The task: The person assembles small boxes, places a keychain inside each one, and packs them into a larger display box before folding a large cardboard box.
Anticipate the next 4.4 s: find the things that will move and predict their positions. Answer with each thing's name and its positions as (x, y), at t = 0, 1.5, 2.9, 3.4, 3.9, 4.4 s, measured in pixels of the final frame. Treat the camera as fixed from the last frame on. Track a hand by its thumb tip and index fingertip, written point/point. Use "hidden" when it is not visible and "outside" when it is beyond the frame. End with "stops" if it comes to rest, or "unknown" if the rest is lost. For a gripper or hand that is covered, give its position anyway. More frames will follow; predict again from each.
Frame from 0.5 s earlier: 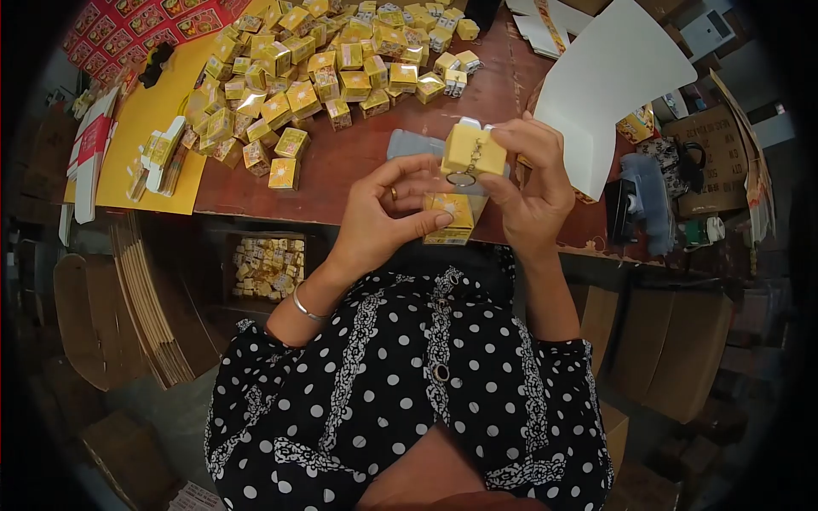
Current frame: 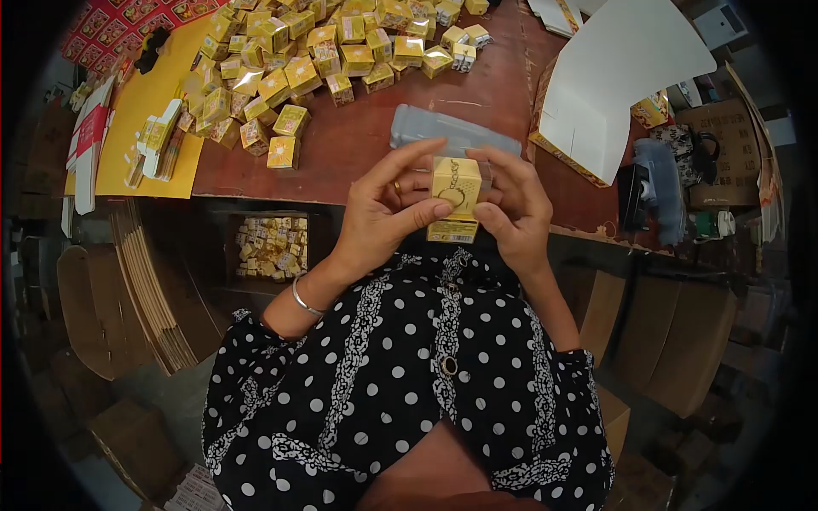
yellow toy keychain with metal ring: (456, 183) (441, 254) (515, 216) (533, 208) (546, 182) (533, 180)
small clear plastic box with yellow insert: (455, 201) (441, 259) (513, 224) (532, 216) (546, 183) (530, 180)
left hand: (448, 207)/(435, 140) (436, 237)/(440, 227) (499, 221)/(507, 206) (514, 211)/(524, 189) (532, 212)/(549, 198) (517, 205)/(537, 201)
right hand: (477, 207)/(484, 151) (456, 241)/(466, 239) (649, 232)/(645, 235) (654, 237)/(650, 239) (576, 215)/(595, 175) (549, 200)/(562, 172)

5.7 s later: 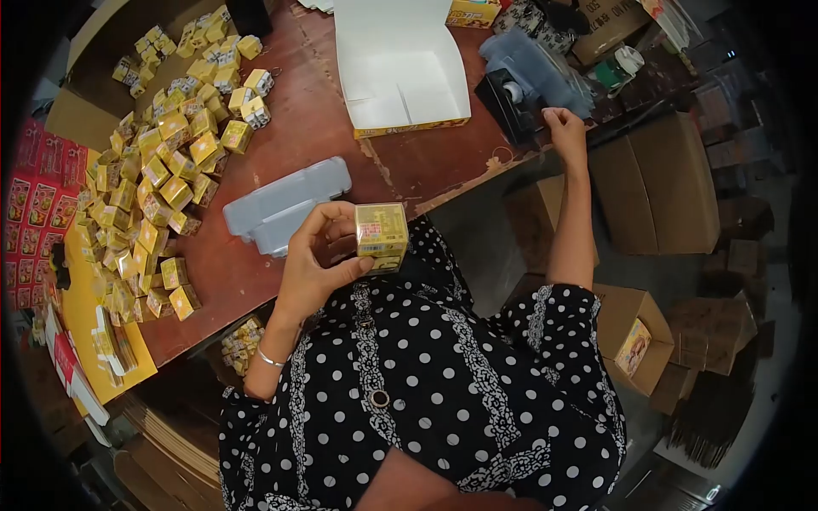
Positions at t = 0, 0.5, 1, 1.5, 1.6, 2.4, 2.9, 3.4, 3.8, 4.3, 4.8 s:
yellow toy keychain with metal ring: hidden hidden hidden (333, 224) (329, 227) (330, 235) (380, 134) (354, 44) stops
small clear plastic box with yellow insert: (381, 235) (385, 230) (380, 231) (353, 212) (349, 215) (354, 221) (388, 150) (355, 49) stops
left hand: (373, 260)/(358, 213) (379, 256)/(363, 209) (377, 261)/(354, 210) (355, 240)/(322, 204) (352, 240)/(318, 206) (358, 248)/(330, 208) (346, 203)/(354, 167) (353, 74)/(343, 49) (354, 75)/(344, 50) (245, 40)/(237, 45) (247, 15)/(235, 13)
right hand: (547, 106)/(545, 110) (546, 119)/(541, 123) (552, 130)/(549, 132) (402, 220)/(414, 150) (390, 222)/(401, 154) (413, 158)/(361, 148) (402, 130)/(384, 105) (371, 58)/(371, 34) (373, 62)/(373, 43) (407, 176)/(405, 172) (408, 181)/(407, 175)

